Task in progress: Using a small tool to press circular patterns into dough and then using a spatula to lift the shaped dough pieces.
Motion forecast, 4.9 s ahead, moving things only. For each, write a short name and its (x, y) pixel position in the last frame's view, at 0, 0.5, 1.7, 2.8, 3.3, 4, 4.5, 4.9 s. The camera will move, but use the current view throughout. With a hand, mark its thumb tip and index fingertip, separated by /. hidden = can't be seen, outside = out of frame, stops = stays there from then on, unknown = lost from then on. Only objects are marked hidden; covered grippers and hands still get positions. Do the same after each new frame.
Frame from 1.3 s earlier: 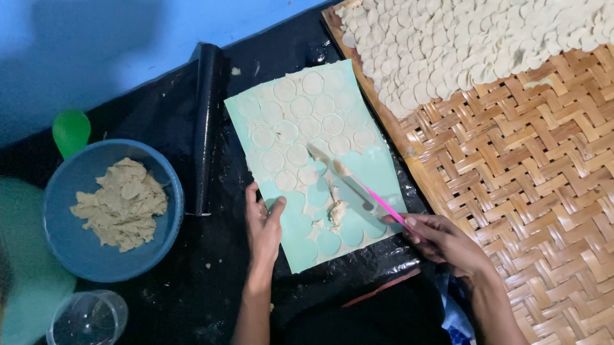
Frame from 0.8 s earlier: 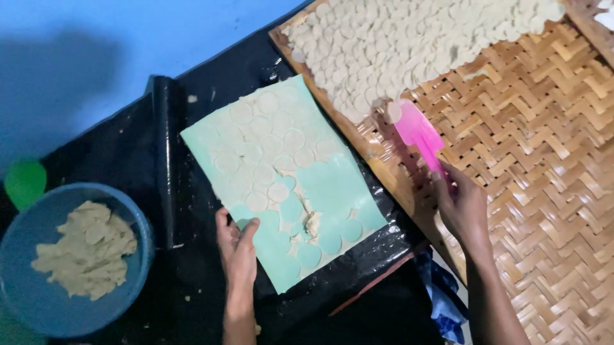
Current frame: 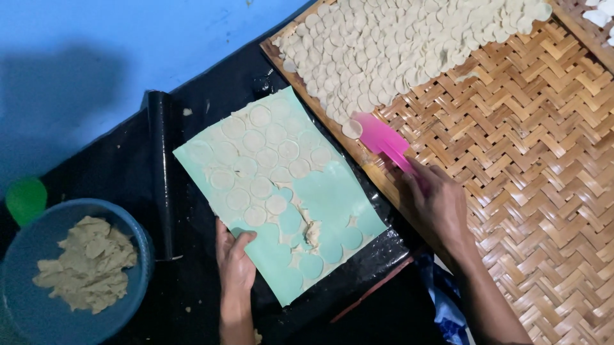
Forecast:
pink spatula: (389, 146) (395, 139) (382, 148) (359, 170) (350, 169) (352, 165) (369, 158) (356, 174)
round dough piece: (352, 128) (362, 115) (349, 125) stops
round dough piece: (321, 156) (321, 156) (321, 156) (321, 156) (315, 159) (319, 150) (336, 137) (321, 166)
right hand: (408, 176)/(409, 160) (416, 182)/(416, 154) (409, 200)/(403, 165) (387, 210)/(381, 183) (377, 204)/(375, 183) (389, 202)/(380, 188) (398, 198)/(392, 181) (386, 208)/(382, 189)

